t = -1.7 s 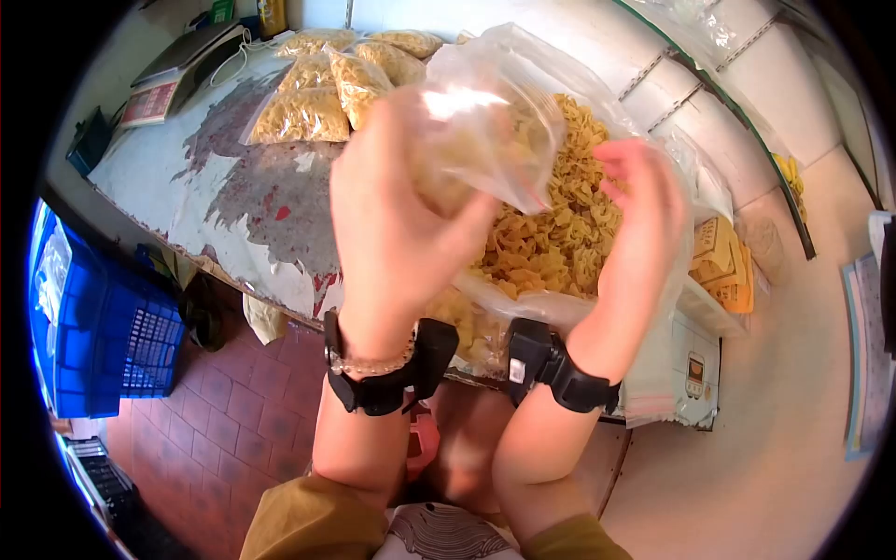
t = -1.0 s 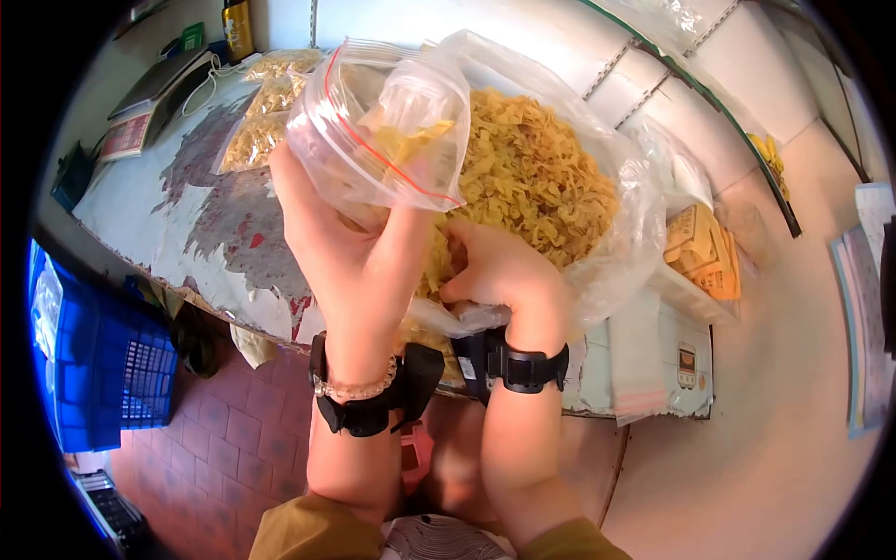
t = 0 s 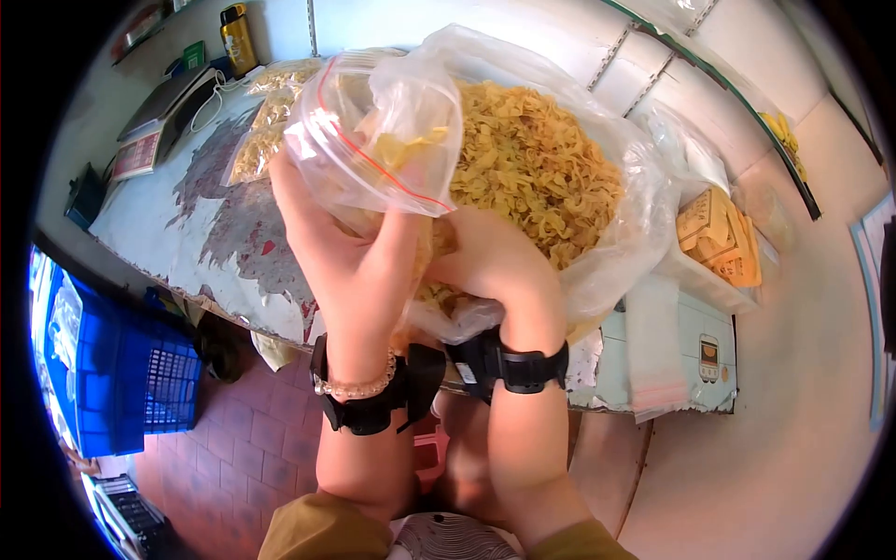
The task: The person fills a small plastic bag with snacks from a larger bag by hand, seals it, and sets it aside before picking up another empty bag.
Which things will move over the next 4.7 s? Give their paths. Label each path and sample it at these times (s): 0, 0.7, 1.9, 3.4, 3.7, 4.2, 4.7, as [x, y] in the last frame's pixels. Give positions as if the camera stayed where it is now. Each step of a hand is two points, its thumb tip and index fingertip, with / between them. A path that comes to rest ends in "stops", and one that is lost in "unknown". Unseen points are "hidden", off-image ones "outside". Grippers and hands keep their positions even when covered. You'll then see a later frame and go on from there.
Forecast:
small clear zip bag with red seal: [378, 165] [421, 192] [420, 234] [413, 219] [407, 212] [373, 234] [428, 203]
handful of yellow snack flakes: [442, 245] [571, 185] [524, 225] [517, 193] [490, 174] hidden hidden
left hand: [406, 172]/[337, 114] [444, 201]/[397, 97] [488, 240]/[498, 149] [482, 218]/[468, 142] [470, 206]/[443, 125] [464, 212]/[462, 139] [449, 268]/[373, 126]
right hand: [428, 271]/[419, 227] [547, 192]/[573, 150] [525, 235]/[511, 191] [485, 229]/[499, 172] [473, 191]/[495, 141] [399, 201]/[466, 263] [533, 141]/[482, 149]

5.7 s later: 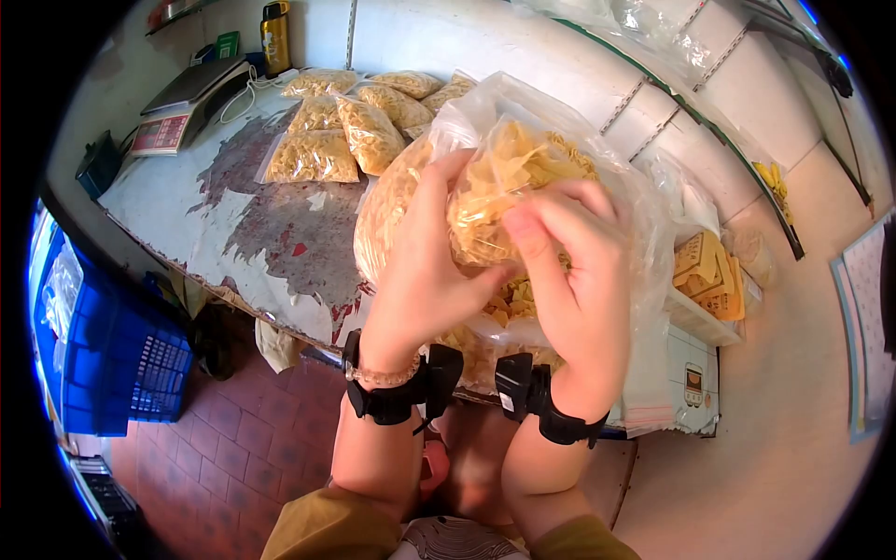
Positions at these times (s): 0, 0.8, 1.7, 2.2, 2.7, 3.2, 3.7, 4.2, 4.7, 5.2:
small clear zip bag with red seal: [501, 196] [508, 211] [516, 225] [534, 239] [514, 244] [511, 252] [490, 242] [490, 258] [505, 262] [455, 219]
left hand: [487, 235]/[480, 156] [523, 256]/[504, 168] [525, 244]/[518, 181] [542, 252]/[543, 197] [526, 245]/[538, 196] [523, 243]/[525, 207] [464, 185]/[472, 181] [487, 207]/[511, 199] [506, 214]/[519, 205] [423, 173]/[425, 163]
right hand: [499, 215]/[516, 211] [498, 209]/[507, 219] [600, 196]/[571, 208] [524, 233]/[535, 267] [508, 265]/[522, 247] [521, 225]/[518, 223] [533, 189]/[558, 160] [528, 241]/[538, 224] [534, 219]/[517, 220] [601, 190]/[612, 179]

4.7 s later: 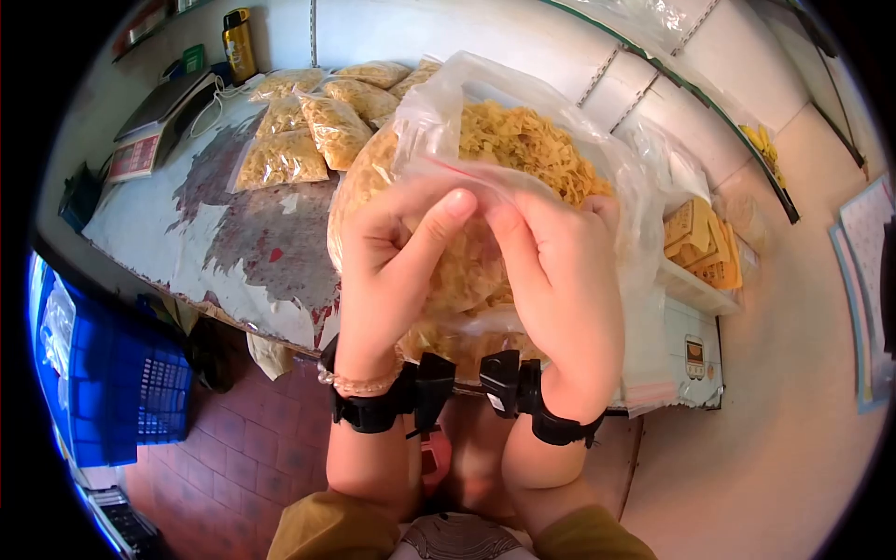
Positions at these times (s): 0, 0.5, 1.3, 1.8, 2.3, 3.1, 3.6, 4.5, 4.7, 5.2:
small clear zip bag with red seal: [469, 249] [413, 208] [413, 210] [521, 178] [453, 160] [447, 191] [298, 190] [313, 179] [309, 183] [316, 190]
left hand: [464, 196]/[480, 186] [372, 163]/[377, 153] [381, 169]/[385, 138] [492, 259]/[437, 138] [383, 163]/[384, 143] [344, 174]/[378, 130] [235, 195]/[277, 149] [270, 165]/[313, 127] [281, 169]/[308, 142] [261, 178]/[291, 148]
right hand: [495, 200]/[479, 202] [565, 158]/[576, 145] [435, 164]/[441, 152] [608, 148]/[574, 126] [559, 161]/[602, 125] [498, 163]/[512, 153] [415, 170]/[366, 157] [427, 146]/[374, 121] [399, 174]/[366, 138] [356, 234]/[373, 206]

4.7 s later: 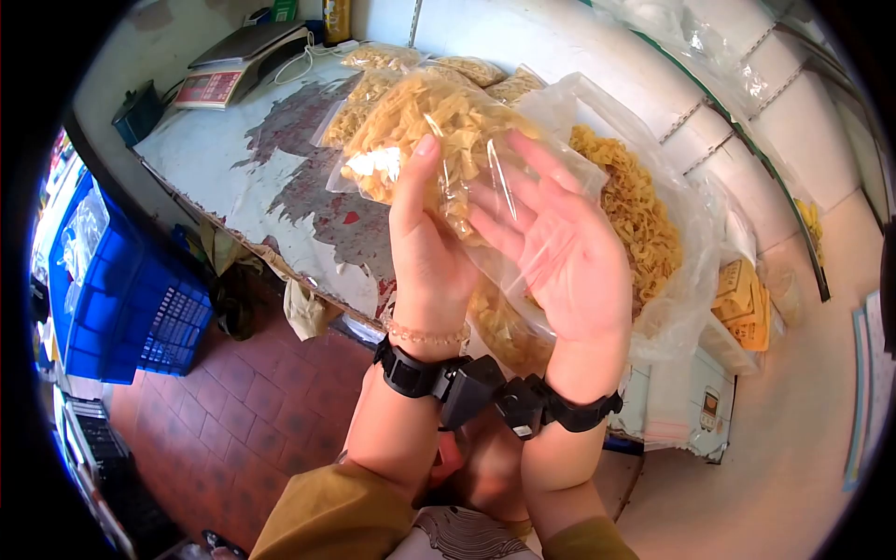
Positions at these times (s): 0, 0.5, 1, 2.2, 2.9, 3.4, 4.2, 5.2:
small clear zip bag with red seal: [451, 157] [458, 166] [476, 164] [634, 248] [585, 217] [572, 213] [559, 223] [563, 237]
left hand: [427, 135]/[450, 119] [395, 137]/[426, 119] [392, 136]/[463, 113] [565, 325]/[592, 183] [566, 274]/[552, 169] [556, 264]/[541, 171] [557, 270]/[554, 196] [559, 242]/[558, 204]
right hand: [554, 177]/[510, 133] [504, 218]/[518, 198] [494, 227]/[565, 161] [735, 234]/[746, 215] [631, 236]/[662, 184] [563, 231]/[593, 180] [553, 209]/[549, 217] [580, 217]/[559, 226]

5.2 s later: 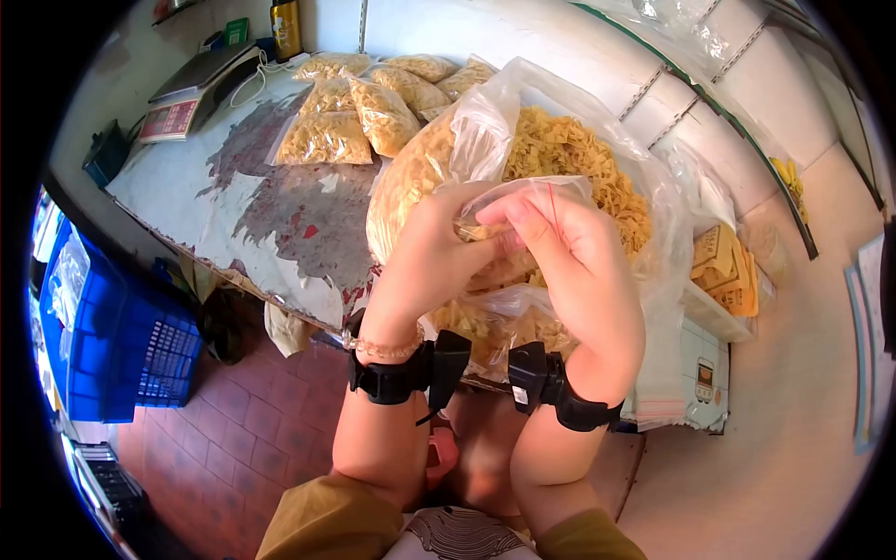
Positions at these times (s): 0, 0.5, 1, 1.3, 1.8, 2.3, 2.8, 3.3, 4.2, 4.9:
small clear zip bag with red seal: [507, 224] [493, 217] [499, 224] [492, 226] [499, 217] [497, 215] [484, 194] [479, 202] [476, 184] [496, 190]
left hand: [506, 230]/[502, 190] [522, 227]/[494, 191] [514, 237]/[495, 195] [500, 232]/[495, 211] [529, 237]/[513, 194] [520, 231]/[514, 190] [483, 181]/[490, 178] [466, 164]/[477, 149] [489, 176]/[485, 156] [476, 164]/[479, 163]
right hand: [515, 201]/[497, 214] [518, 185]/[502, 175] [517, 183]/[501, 187] [492, 193]/[491, 197] [558, 181]/[541, 177] [533, 223]/[548, 207] [551, 190]/[583, 161] [489, 165]/[499, 154] [491, 145]/[506, 138] [554, 152]/[556, 150]

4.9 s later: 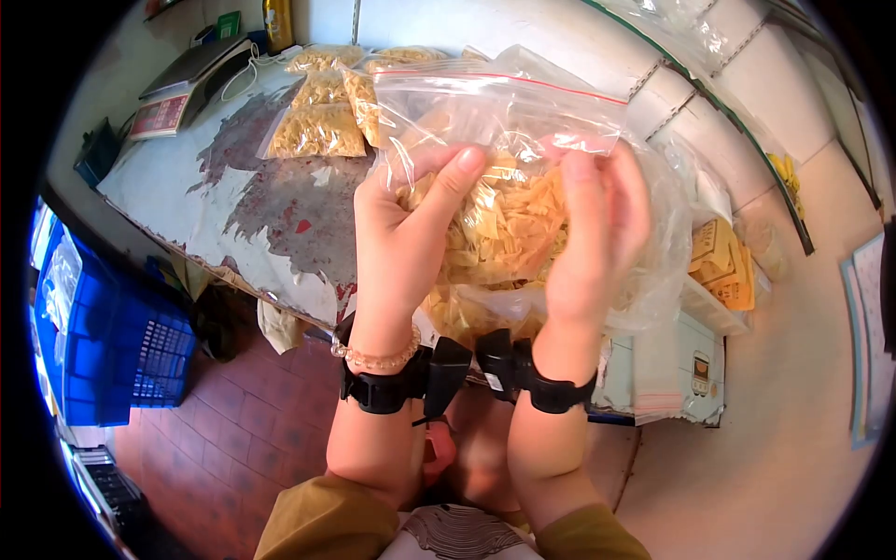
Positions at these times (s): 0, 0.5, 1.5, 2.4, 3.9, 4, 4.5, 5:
small clear zip bag with red seal: [497, 182] [519, 177] [514, 214] [532, 201] [505, 182] [513, 183] [540, 196] [561, 205]
handful of yellow snack flakes: hidden hidden hidden hidden [549, 217] [579, 202] [593, 195] [590, 197]
left hand: [476, 155]/[479, 155] [523, 199]/[507, 167] [530, 214]/[510, 196] [533, 224]/[500, 189] [510, 186]/[482, 163] [496, 171]/[484, 164] [515, 174]/[506, 156] [530, 193]/[585, 139]
right hand: [559, 144]/[560, 142] [604, 193]/[630, 141] [544, 248]/[536, 231] [636, 197]/[655, 148] [524, 235]/[540, 204] [554, 210]/[573, 186] [573, 193]/[587, 167] [571, 190]/[592, 166]

